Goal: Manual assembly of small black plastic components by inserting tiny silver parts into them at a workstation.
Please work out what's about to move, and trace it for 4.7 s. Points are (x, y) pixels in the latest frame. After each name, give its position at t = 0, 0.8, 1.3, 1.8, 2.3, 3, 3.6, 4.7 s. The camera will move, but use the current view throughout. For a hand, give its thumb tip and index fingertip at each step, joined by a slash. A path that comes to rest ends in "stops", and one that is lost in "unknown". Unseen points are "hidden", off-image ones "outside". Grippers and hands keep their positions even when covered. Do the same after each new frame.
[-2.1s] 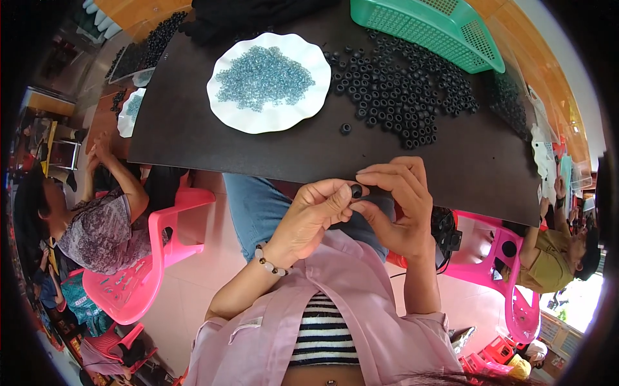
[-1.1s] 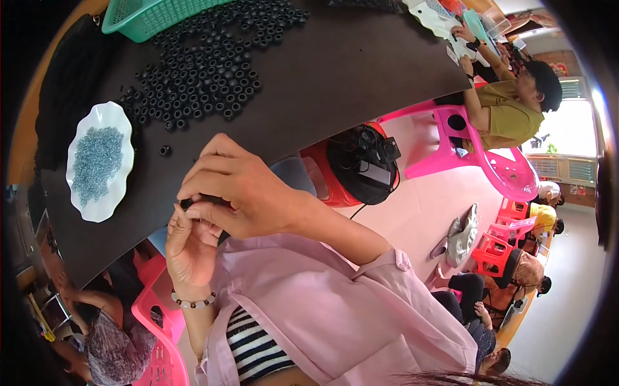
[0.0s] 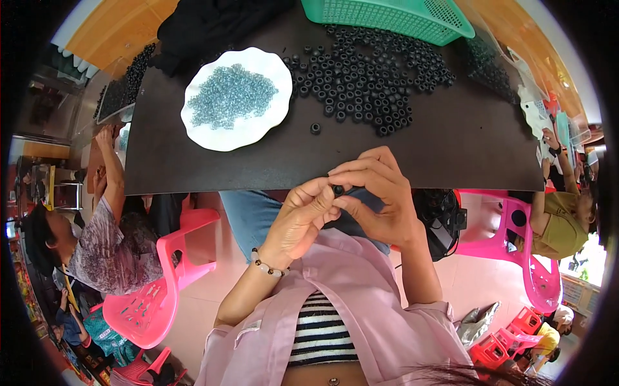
black plastic ring housing: (338, 190) (292, 158) (294, 160) (297, 163) (299, 164) (301, 164) (304, 169) (309, 165)
left hand: (327, 188)/(343, 184) (281, 158)/(298, 163) (282, 160)/(303, 159) (286, 162)/(306, 163) unknown
right hand: (342, 200)/(338, 182) (413, 59)/(410, 53) (413, 60)/(409, 55) (408, 65)/(407, 57) (414, 74)/(411, 66) (397, 59)/(392, 52) (322, 49)/(316, 44) (248, 112)/(245, 109)

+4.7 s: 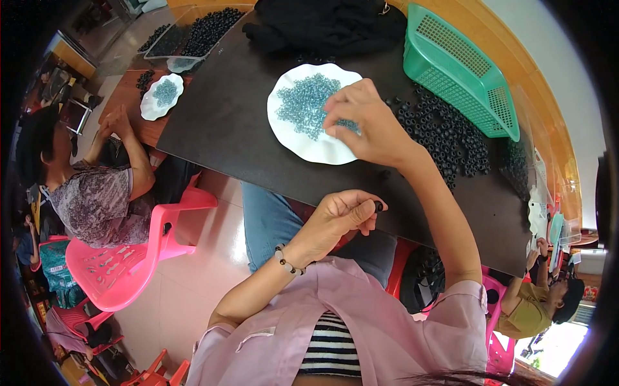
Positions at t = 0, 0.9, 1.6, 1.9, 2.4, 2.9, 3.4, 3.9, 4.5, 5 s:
black plastic ring housing: (378, 206) (372, 193) (376, 203) (370, 196) (370, 197) (373, 201) (374, 205) stops
tiny silvery translucent insert: hidden (385, 189) (379, 204) (370, 196) (371, 198) (374, 201) (375, 205) stops
left hand: (372, 204)/(383, 208) (362, 192)/(377, 191) (367, 203)/(377, 199) (361, 193)/(373, 198) (363, 196)/(374, 198) (366, 200)/(376, 202) (367, 203)/(378, 206) stops
right hand: (337, 132)/(337, 129) (393, 188)/(387, 183) (385, 205)/(382, 191) (417, 163)/(411, 155) (433, 113)/(428, 106) (420, 115)/(418, 109) (420, 114)/(417, 106) (415, 117)/(417, 108) (422, 113)/(424, 110) (427, 116)/(432, 116)

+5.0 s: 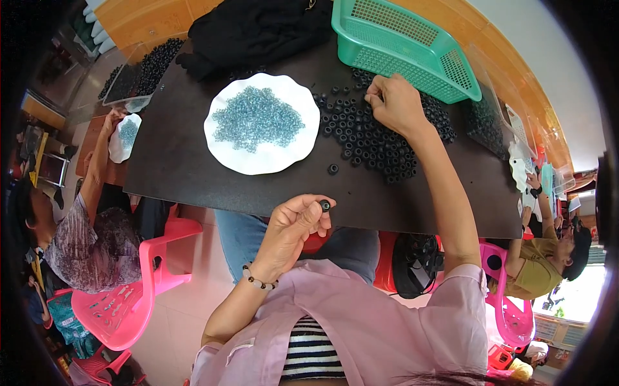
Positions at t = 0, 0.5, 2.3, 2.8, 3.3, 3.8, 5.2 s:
black plastic ring housing: (324, 206) (316, 122) hidden (348, 138) (348, 185) (340, 188) (346, 214)
small black plastic cap: hidden hidden hidden hidden (421, 151) (437, 153) (362, 214)
left hand: (316, 204)/(331, 204) (313, 125)/(327, 125) (332, 126)/(339, 131) (340, 136)/(347, 142) (341, 183)/(353, 188) (333, 186)/(345, 191) (335, 214)/(348, 215)
right hand: (373, 97)/(378, 96) (379, 112)/(377, 103) (357, 167)/(354, 149) (407, 149)/(411, 142) (424, 151)/(426, 148) (444, 154)/(435, 146) (371, 212)/(365, 210)

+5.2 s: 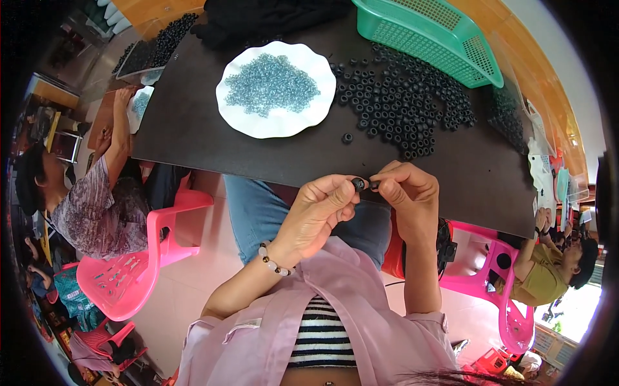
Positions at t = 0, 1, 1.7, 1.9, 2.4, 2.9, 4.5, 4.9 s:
black plastic ring housing: (358, 183) (359, 195) (353, 201) (350, 197) (350, 188) (344, 186) (347, 203) (350, 204)
small black plastic cap: (374, 184) (364, 194) (360, 201) (357, 196) (356, 188) (351, 186) hidden hidden
left hand: (346, 182)/(360, 185) (351, 194)/(356, 192) (348, 201)/(350, 205) (344, 197)/(347, 203) (341, 189)/(347, 186) (341, 191)/(344, 182) (339, 197)/(346, 207) (340, 201)/(347, 211)
right hand: (384, 181)/(378, 181) (369, 194)/(366, 187) (371, 206)/(342, 190) (366, 199)/(341, 187) (365, 189)/(357, 183) (362, 186)/(355, 183) (357, 219)/(336, 188) (346, 221)/(336, 190)

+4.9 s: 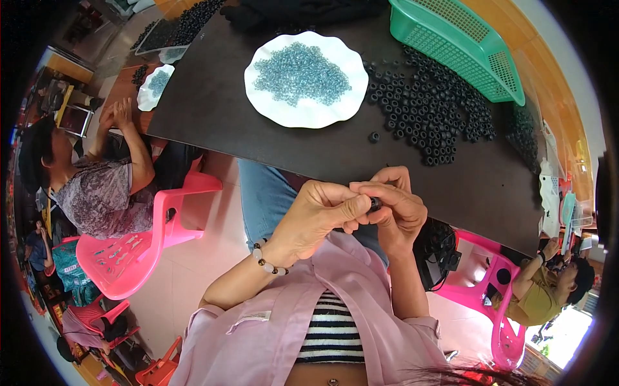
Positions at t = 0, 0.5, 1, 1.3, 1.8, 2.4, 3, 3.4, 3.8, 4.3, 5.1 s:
black plastic ring housing: hidden hidden hidden hidden hidden hidden (442, 115) (439, 122) (389, 181) (369, 188) (334, 174)
left hand: (366, 200)/(370, 211) (369, 205)/(373, 214) (363, 182)/(378, 184) (353, 171)/(368, 177) (352, 173)/(367, 180) (345, 178)/(359, 188) (348, 178)/(359, 189) (356, 179)/(370, 182) (364, 169)/(384, 182) (358, 183)/(374, 183) (325, 174)/(338, 177)
right hand: (371, 221)/(361, 188) (376, 220)/(366, 193) (478, 186)/(465, 155) (564, 134)/(565, 129) (549, 129)/(551, 127) (466, 129)/(466, 120) (449, 123)/(447, 113) (443, 132)/(445, 121) (388, 194)/(400, 160) (378, 199)/(375, 168) (417, 133)/(415, 121)

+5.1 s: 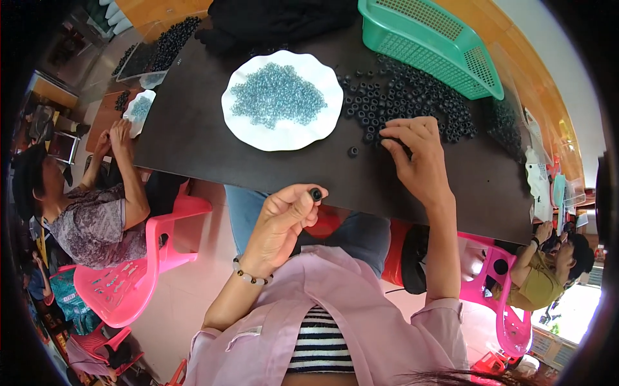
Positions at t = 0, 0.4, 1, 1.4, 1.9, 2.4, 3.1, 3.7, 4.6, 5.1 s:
black plastic ring housing: (315, 194) (315, 188) (324, 188) (325, 187) (324, 187) (325, 187) (263, 149) (276, 100) (282, 115) (335, 165)
tiny silvery translucent insert: hidden hidden hidden hidden hidden hidden hidden hidden (286, 128) (361, 167)
left hand: (306, 195)/(319, 196) (306, 187)/(319, 188) (313, 190)/(327, 189) (315, 190)/(329, 189) (315, 189)/(329, 188) (314, 190)/(329, 190) (258, 153)/(271, 148) (275, 104)/(276, 101) (278, 115)/(285, 115) (324, 165)/(342, 166)
right hand: (395, 143)/(391, 132) (407, 81)/(404, 74) (299, 120)/(293, 115) (283, 129)/(284, 123) (285, 122)/(285, 120) (281, 125)/(274, 118) (300, 107)/(299, 107) (290, 112)/(289, 112) (299, 133)/(296, 121) (368, 174)/(374, 163)

